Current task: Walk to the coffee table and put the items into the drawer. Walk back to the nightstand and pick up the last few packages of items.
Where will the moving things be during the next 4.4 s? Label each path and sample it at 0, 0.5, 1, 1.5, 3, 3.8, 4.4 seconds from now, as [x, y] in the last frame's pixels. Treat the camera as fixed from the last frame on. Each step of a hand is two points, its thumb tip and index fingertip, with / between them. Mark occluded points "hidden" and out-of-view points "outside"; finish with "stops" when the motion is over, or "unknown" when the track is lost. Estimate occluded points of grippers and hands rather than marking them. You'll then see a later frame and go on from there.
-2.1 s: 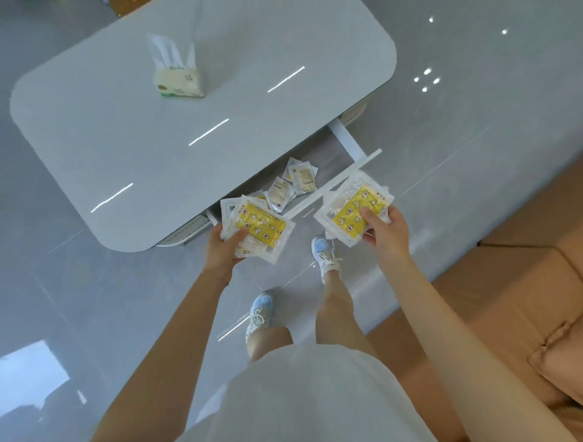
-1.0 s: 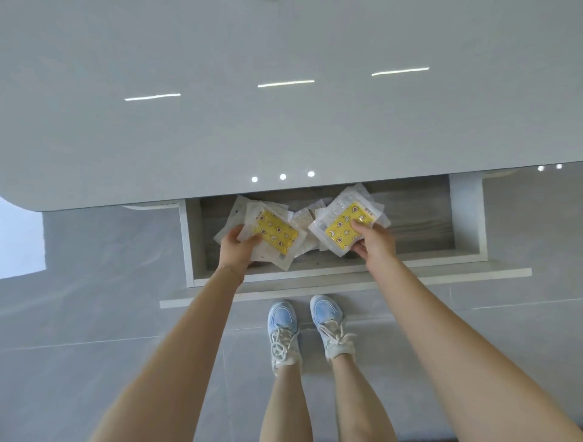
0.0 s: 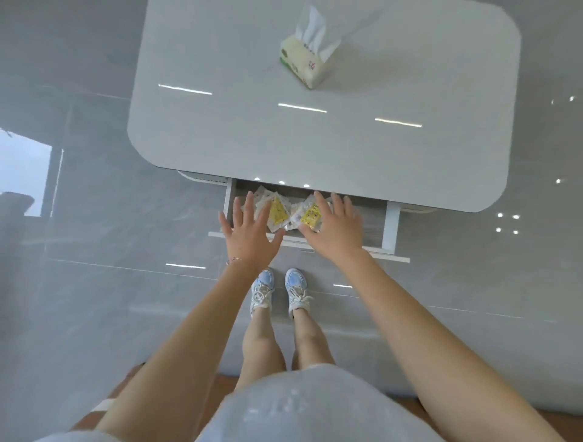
left hand: [282, 226]/[267, 197] [220, 253]/[183, 218] outside outside outside outside outside
right hand: [301, 221]/[318, 189] [250, 250]/[255, 200] [3, 308]/outside outside outside outside outside

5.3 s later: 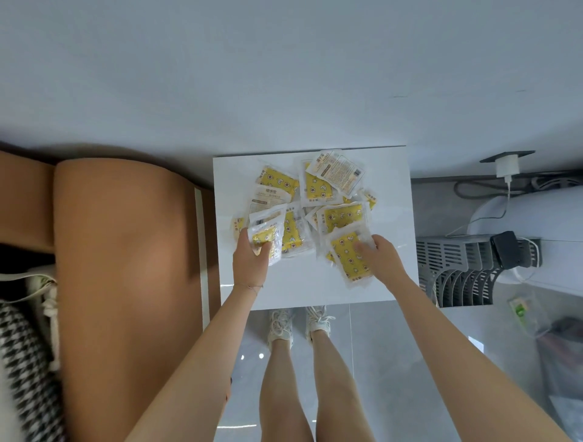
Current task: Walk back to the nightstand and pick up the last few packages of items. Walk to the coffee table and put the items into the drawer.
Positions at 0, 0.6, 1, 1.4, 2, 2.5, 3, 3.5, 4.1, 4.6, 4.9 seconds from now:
bunch of yellow and white packets: [267, 234] [218, 322] outside outside outside outside outside outside outside outside outside
bunch of yellow and white packets: [353, 254] [330, 274] [217, 397] outside outside outside outside outside outside outside outside
left hand: [269, 242]/[259, 226] [229, 319]/[214, 294] outside outside outside outside outside outside outside outside outside
right hand: [356, 243]/[358, 250] [339, 264]/[348, 247] [224, 380]/[218, 358] outside outside outside outside outside outside outside outside

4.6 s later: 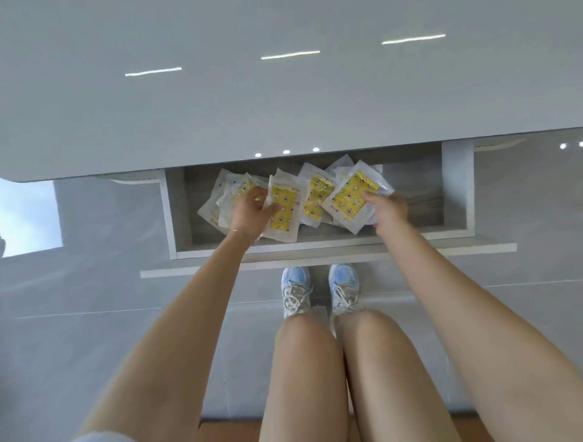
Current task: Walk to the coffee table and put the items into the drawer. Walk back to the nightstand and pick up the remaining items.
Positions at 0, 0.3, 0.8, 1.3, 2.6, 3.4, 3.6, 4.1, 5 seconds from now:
left hand: [280, 204]/[268, 193] [278, 197]/[265, 181] [184, 349]/[103, 239] unknown
right hand: [358, 195]/[365, 195] [357, 202]/[373, 190] [333, 283]/[366, 146] unknown

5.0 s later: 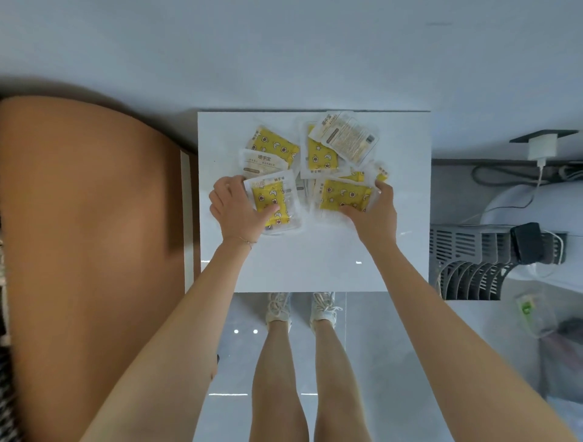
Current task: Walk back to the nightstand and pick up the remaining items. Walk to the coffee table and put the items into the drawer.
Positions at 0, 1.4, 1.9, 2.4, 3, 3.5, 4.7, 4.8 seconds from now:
bunch of yellow and white packets: [271, 201] outside outside outside outside outside outside outside
bunch of yellow and white packets: [344, 196] [180, 428] outside outside outside outside outside outside
left hand: [278, 204]/[243, 181] outside outside outside outside outside outside outside
right hand: [341, 204]/[374, 183] [202, 436]/[186, 388] outside outside outside outside outside outside

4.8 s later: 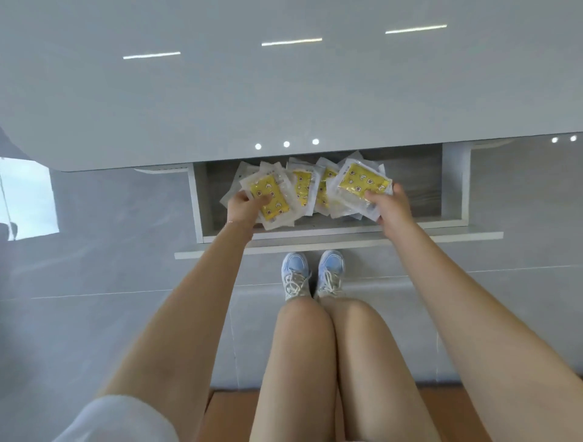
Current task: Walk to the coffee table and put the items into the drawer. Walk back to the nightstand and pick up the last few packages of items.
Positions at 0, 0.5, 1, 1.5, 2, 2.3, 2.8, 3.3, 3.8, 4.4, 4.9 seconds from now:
bunch of yellow and white packets: [271, 197] [287, 190] [271, 225] hidden hidden hidden hidden hidden hidden hidden hidden
bunch of yellow and white packets: [362, 184] [342, 183] [342, 193] hidden hidden hidden hidden hidden hidden hidden hidden
left hand: [272, 198]/[264, 193] [280, 193]/[266, 181] [260, 282]/[207, 217] outside outside outside outside outside outside outside outside
right hand: [363, 193]/[373, 183] [353, 196]/[366, 181] [343, 271]/[368, 184] outside/[30, 399] outside outside outside outside outside outside outside

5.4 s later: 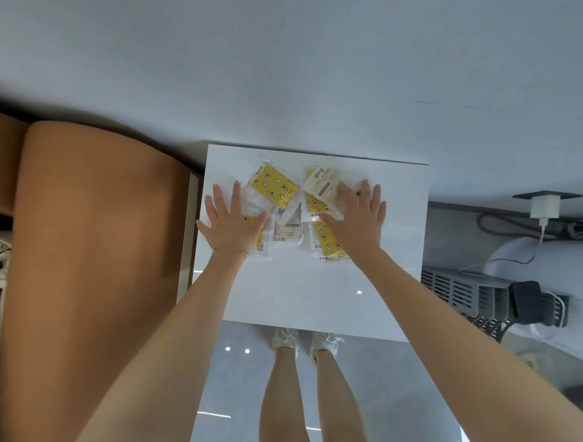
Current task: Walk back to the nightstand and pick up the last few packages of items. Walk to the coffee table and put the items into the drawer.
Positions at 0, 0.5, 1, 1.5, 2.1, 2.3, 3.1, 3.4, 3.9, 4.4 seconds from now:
bunch of yellow and white packets: [256, 235] [256, 240] [255, 241] [249, 246] [274, 205] [271, 211] outside outside outside outside
bunch of packets with printed white backs: [328, 189] [324, 201] [318, 205] [341, 225] [341, 234] [340, 236] [274, 426] outside outside outside
left hand: [266, 210]/[235, 181] [269, 197]/[242, 180] [251, 219]/[244, 210] [253, 248]/[240, 238] [267, 202]/[253, 181] [263, 212]/[250, 198] outside outside outside outside
right hand: [323, 210]/[345, 183] [317, 213]/[335, 175] [316, 213]/[333, 177] [337, 223]/[340, 211] [346, 236]/[360, 226] [342, 243]/[348, 234] outside/[268, 407] outside outside outside

